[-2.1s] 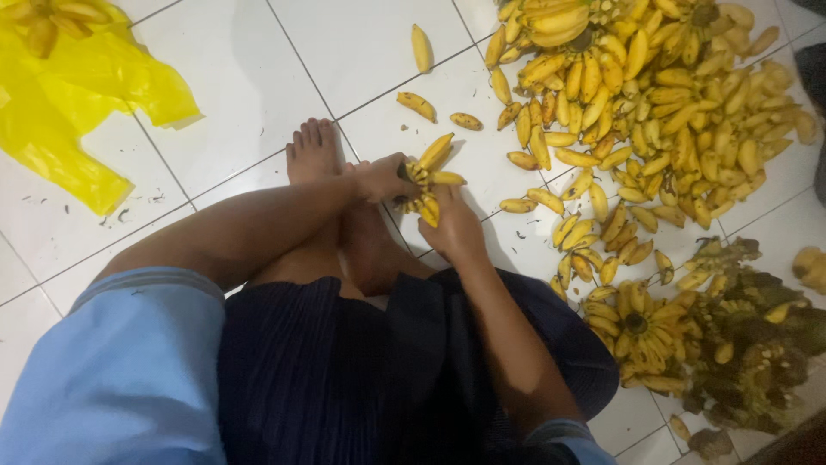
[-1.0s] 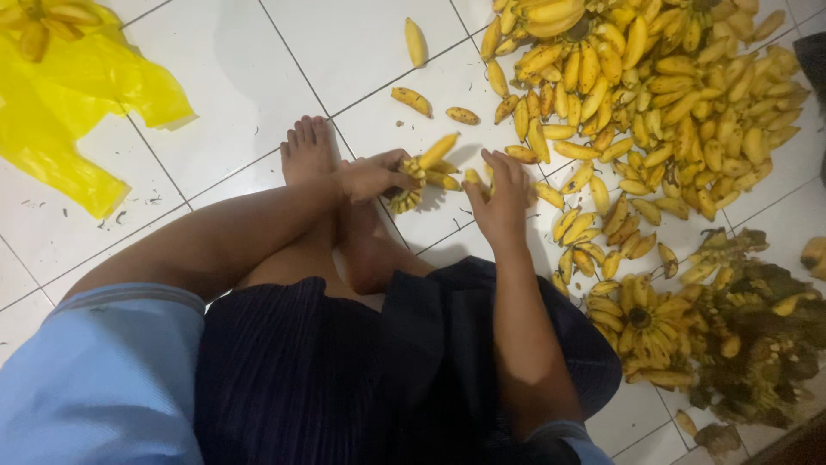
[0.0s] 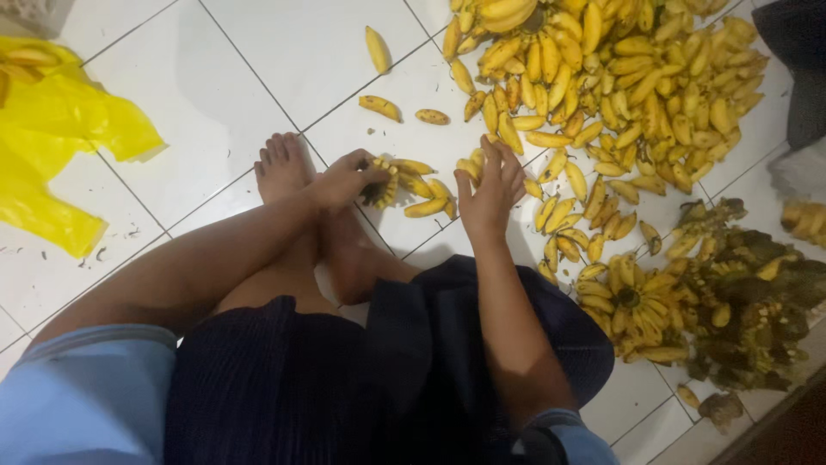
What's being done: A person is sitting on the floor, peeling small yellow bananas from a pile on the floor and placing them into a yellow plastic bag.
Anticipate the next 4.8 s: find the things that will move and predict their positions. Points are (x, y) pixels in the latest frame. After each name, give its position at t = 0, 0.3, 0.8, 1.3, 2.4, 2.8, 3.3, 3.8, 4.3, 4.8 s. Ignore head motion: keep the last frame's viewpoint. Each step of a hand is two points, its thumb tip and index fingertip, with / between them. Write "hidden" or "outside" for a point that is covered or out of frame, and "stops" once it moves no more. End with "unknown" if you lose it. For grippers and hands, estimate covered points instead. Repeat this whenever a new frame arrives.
small banana cluster with dark stalk: (379, 183) (296, 114) (170, 162) stops
large yellow banana cluster: (506, 13) (506, 13) outside (449, 46) (406, 165) (407, 174) (406, 173) (404, 169) (400, 165) (397, 163)
left hand: (392, 179)/(379, 172) (299, 106)/(292, 111) (163, 161)/(141, 157) (352, 142)/(360, 129) (401, 186)/(404, 180) (412, 201)/(411, 192) (412, 193)/(400, 192) (413, 205)/(412, 190) (407, 200)/(400, 187) (412, 196)/(399, 188)
right hand: (458, 182)/(481, 151) (449, 177)/(452, 160) outside (472, 72)/(482, 50) (468, 163)/(439, 149) (446, 186)/(444, 167) (447, 178)/(441, 168) (454, 175)/(450, 165) (443, 184)/(438, 176) (460, 173)/(460, 155)

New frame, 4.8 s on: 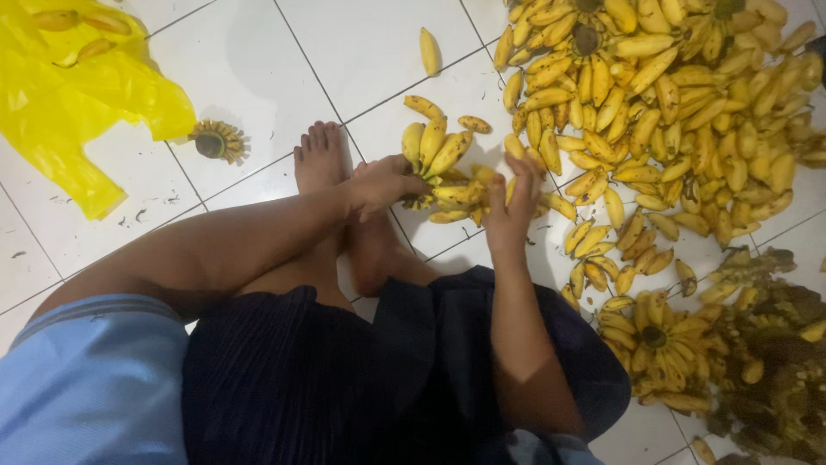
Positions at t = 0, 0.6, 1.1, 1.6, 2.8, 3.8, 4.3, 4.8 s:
left hand: (446, 200)/(433, 190) (434, 197)/(419, 188) (452, 184)/(445, 175) (440, 193)/(432, 180) (448, 203)/(429, 201) (422, 191)/(414, 169) (455, 191)/(444, 192) (448, 203)/(451, 203)
right hand: (499, 183)/(501, 165) (440, 208)/(452, 192) (476, 190)/(485, 170) (437, 211)/(441, 191) (478, 197)/(481, 182) (524, 180)/(518, 168) (473, 193)/(488, 180) (504, 184)/(500, 176)

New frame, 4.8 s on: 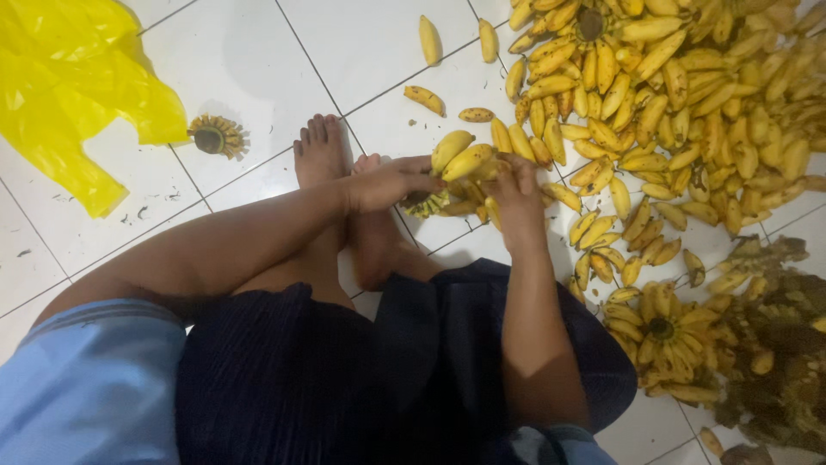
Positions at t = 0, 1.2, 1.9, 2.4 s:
large yellow banana cluster: (448, 169) (445, 173) (444, 189) (434, 187)
left hand: (449, 196)/(452, 196) (416, 188)/(399, 173) (448, 196)/(451, 206) (433, 184)/(433, 190)
right hand: (506, 176)/(502, 168) (494, 178)/(487, 168) (490, 178)/(492, 145) (459, 193)/(477, 170)

